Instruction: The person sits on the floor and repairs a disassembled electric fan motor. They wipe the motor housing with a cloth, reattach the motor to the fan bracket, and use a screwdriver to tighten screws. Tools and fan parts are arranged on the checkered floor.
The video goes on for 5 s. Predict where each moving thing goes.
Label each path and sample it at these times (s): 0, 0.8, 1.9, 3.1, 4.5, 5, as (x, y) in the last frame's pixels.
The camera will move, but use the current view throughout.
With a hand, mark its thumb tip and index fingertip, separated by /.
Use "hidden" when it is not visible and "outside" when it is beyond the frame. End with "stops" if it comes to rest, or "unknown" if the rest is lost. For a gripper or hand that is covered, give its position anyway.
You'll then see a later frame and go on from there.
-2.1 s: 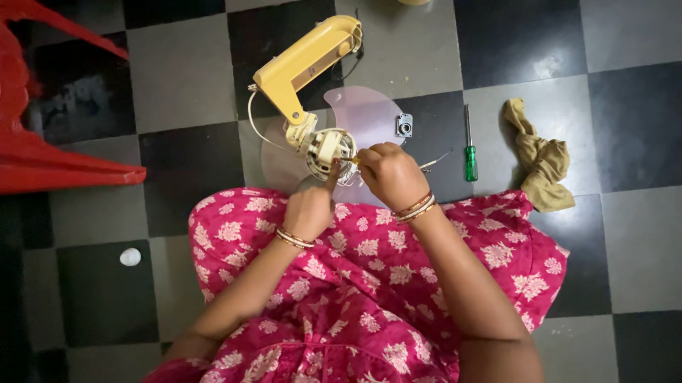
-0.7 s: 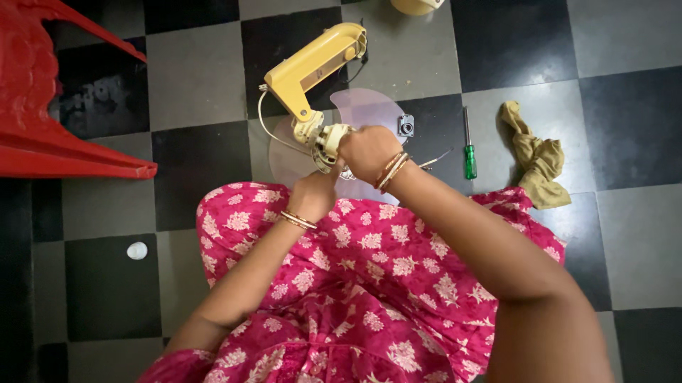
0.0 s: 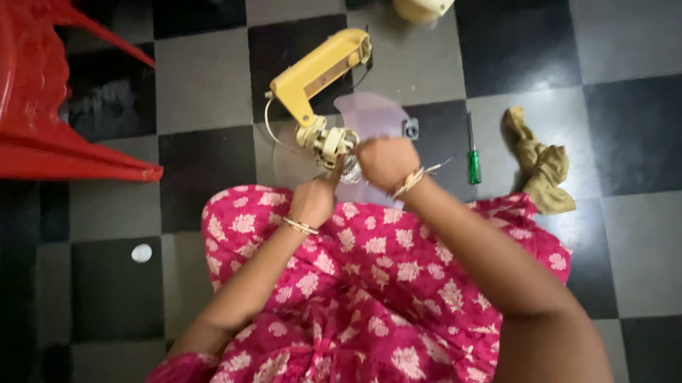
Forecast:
left hand: (327, 192)/(340, 155) (327, 196)/(340, 158) (326, 193)/(344, 159) (328, 198)/(341, 163) (331, 186)/(340, 147) (389, 188)/(392, 175)
right hand: (366, 154)/(366, 154) (346, 154)/(356, 146) (343, 165)/(358, 154) (347, 163)/(355, 157) (360, 147)/(371, 149) (514, 167)/(507, 155)

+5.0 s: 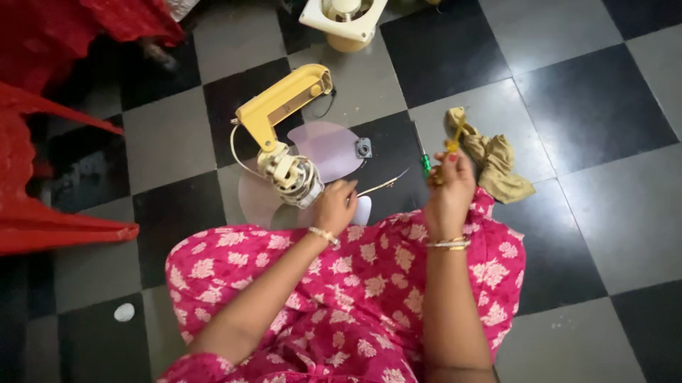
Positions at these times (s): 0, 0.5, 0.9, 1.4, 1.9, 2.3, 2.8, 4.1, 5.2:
yellow-handled screwdriver: (450, 151) (447, 140) (443, 163) (350, 228) (381, 198) (370, 207) (375, 203) (341, 193) hidden
small gray metal bearing plate: (363, 148) (363, 148) (359, 136) (357, 163) (353, 201) (348, 224) (348, 212) (313, 205) (278, 201)
left hand: (353, 195)/(354, 183) (369, 151)/(365, 108) (385, 158)/(352, 111) (316, 208)/(332, 164) (321, 237)/(285, 191) (347, 259)/(344, 210) (351, 289)/(352, 245) (315, 216)/(312, 206) (271, 216)/(275, 212)
right hand: (452, 153)/(445, 144) (452, 147)/(444, 134) (436, 154)/(434, 147) (331, 216)/(334, 176) (347, 221)/(336, 190) (358, 238)/(333, 218) (363, 224)/(336, 203) (315, 186)/(317, 184) (309, 192)/(314, 168)

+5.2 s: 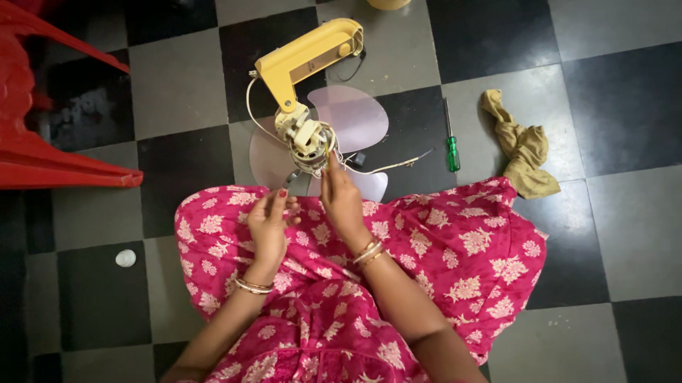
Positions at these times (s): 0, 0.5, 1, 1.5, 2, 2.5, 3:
yellow-handled screwdriver: hidden (330, 155) (334, 167) (367, 178) (358, 169) (349, 168) hidden
small gray metal bearing plate: (291, 179) (299, 177) (303, 175) (321, 167) (323, 154) (318, 145) (314, 147)
left hand: (282, 195)/(287, 191) (295, 194)/(289, 180) (302, 190)/(291, 172) (312, 180)/(309, 167) (317, 167)/(317, 161) (310, 159)/(318, 161) (309, 164)/(310, 158)
right hand: (325, 175)/(334, 150) (329, 169)/(334, 149) (347, 173)/(338, 167) (339, 171)/(336, 163) (335, 159)/(332, 160) (323, 157)/(322, 149) (316, 158)/(325, 134)

